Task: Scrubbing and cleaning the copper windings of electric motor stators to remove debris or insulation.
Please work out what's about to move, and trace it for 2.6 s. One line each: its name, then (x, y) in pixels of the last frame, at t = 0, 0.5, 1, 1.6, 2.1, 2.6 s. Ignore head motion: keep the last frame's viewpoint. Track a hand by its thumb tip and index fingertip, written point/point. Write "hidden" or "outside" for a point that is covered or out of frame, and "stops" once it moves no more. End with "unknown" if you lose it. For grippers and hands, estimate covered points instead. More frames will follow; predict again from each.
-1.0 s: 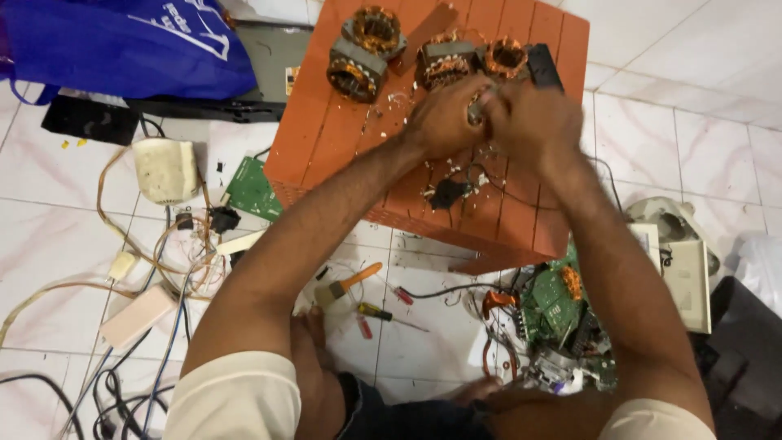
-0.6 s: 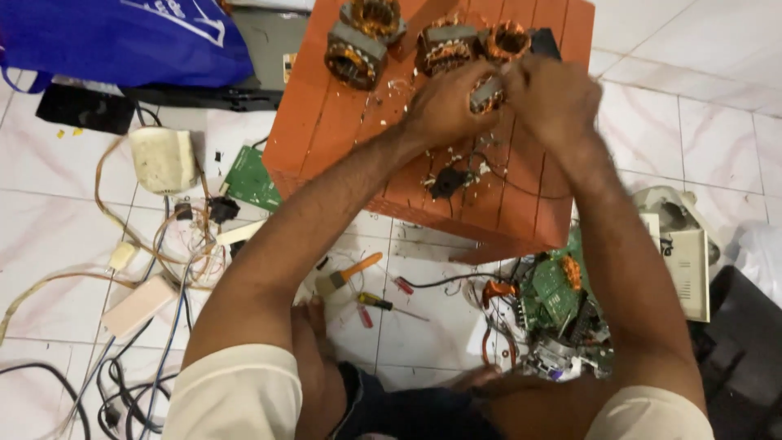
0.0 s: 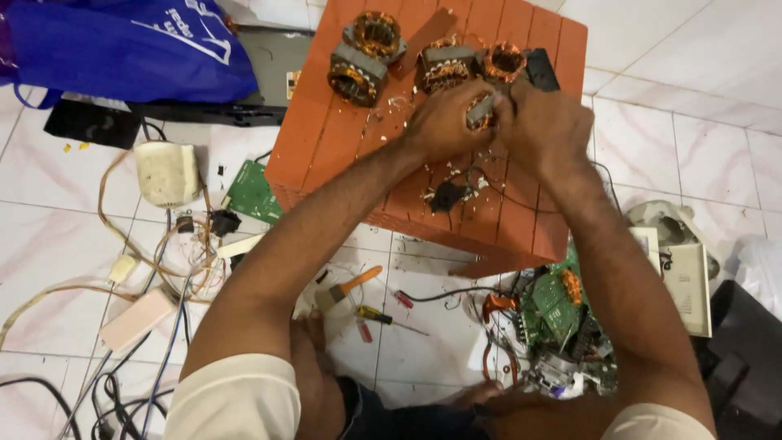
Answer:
left hand: (496, 127)/(497, 100) (495, 128)/(498, 88) (487, 125)/(489, 104) (494, 130)/(500, 89) (493, 126)/(503, 100) (493, 130)/(500, 81)
right hand: (499, 97)/(522, 112) (499, 92)/(514, 101) (492, 97)/(503, 115) (490, 93)/(499, 112) (490, 103)/(496, 129) (505, 85)/(513, 96)

